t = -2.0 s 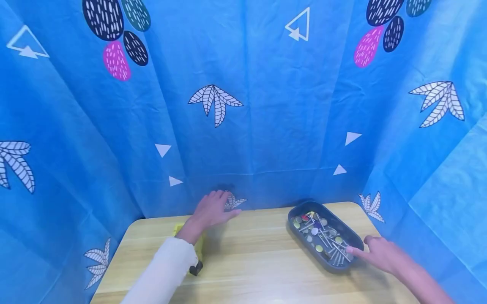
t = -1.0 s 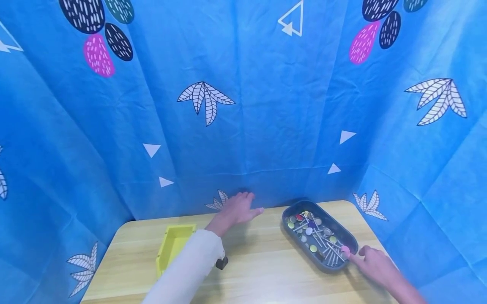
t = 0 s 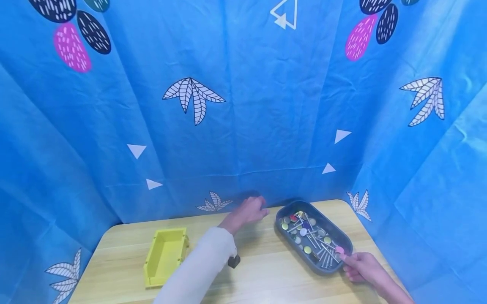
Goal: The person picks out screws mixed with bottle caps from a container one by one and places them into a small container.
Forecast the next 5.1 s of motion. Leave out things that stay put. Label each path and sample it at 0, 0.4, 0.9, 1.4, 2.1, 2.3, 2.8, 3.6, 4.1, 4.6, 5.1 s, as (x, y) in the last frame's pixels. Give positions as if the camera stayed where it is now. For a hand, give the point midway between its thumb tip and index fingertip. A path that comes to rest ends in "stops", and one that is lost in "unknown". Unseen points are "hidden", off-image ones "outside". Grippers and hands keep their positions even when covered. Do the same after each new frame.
dark gray plastic tray: (313, 237) (313, 237) (313, 237) (313, 237) (312, 237) (310, 238) (306, 238) (299, 241) (293, 244) (284, 247) (275, 251)
left hand: (264, 209) (268, 208) (274, 209) (277, 211) (274, 217) (271, 220) (267, 225) (259, 236) (252, 243) (244, 250) (234, 257)
right hand: (340, 262) (341, 262) (340, 262) (341, 262) (341, 260) (338, 259) (336, 256) (331, 253) (324, 252) (315, 252) (307, 251)

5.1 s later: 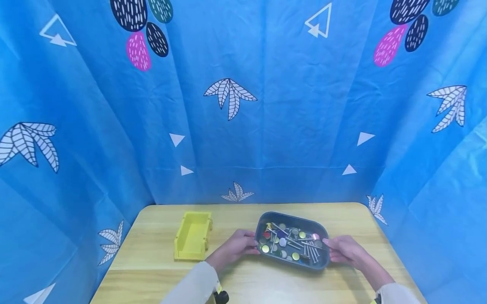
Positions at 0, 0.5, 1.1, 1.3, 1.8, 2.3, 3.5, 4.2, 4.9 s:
dark gray plastic tray: (292, 241) (287, 243) (281, 242) (279, 242) (274, 242) stops
left hand: (254, 242) (249, 245) (244, 249) (242, 249) (238, 251) (236, 251) (239, 234) (250, 245) (255, 242)
right hand: (323, 245) (317, 245) (310, 243) (307, 243) (303, 241) stops

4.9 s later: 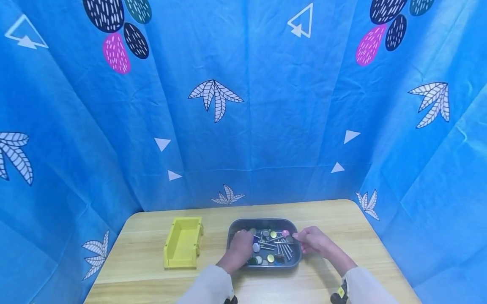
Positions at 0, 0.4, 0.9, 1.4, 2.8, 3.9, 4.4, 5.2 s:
left hand: (247, 245) (250, 245) (248, 248) (241, 239) (183, 226) (189, 239) (188, 239) (186, 217)

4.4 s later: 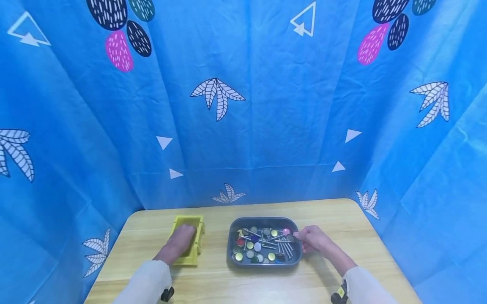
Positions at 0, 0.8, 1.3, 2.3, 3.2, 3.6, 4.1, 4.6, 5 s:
left hand: (190, 237) (187, 216) (204, 213) (246, 230) (255, 236) (253, 236) (253, 235) (252, 233) (250, 229)

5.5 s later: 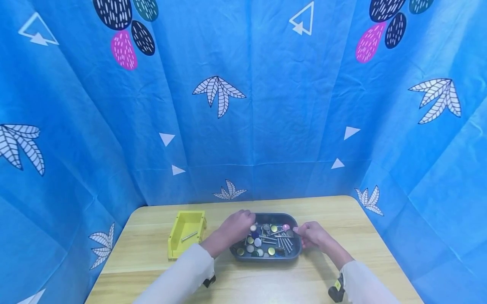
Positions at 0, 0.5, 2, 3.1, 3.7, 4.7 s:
long silver screw: (253, 224) (244, 223) (194, 219) (194, 238) (195, 239) hidden
left hand: (248, 222) (237, 224) (189, 220) (189, 241) (188, 240) (203, 217)

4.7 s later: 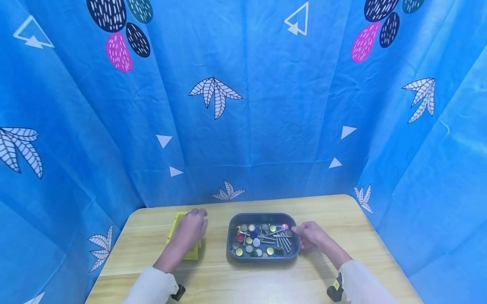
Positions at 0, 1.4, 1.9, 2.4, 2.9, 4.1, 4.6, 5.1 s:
silver screw: hidden hidden hidden hidden hidden (250, 225) (237, 222) (218, 220)
left hand: (202, 219) (247, 233) (246, 236) (247, 237) (248, 236) (247, 228) (233, 225) (215, 223)

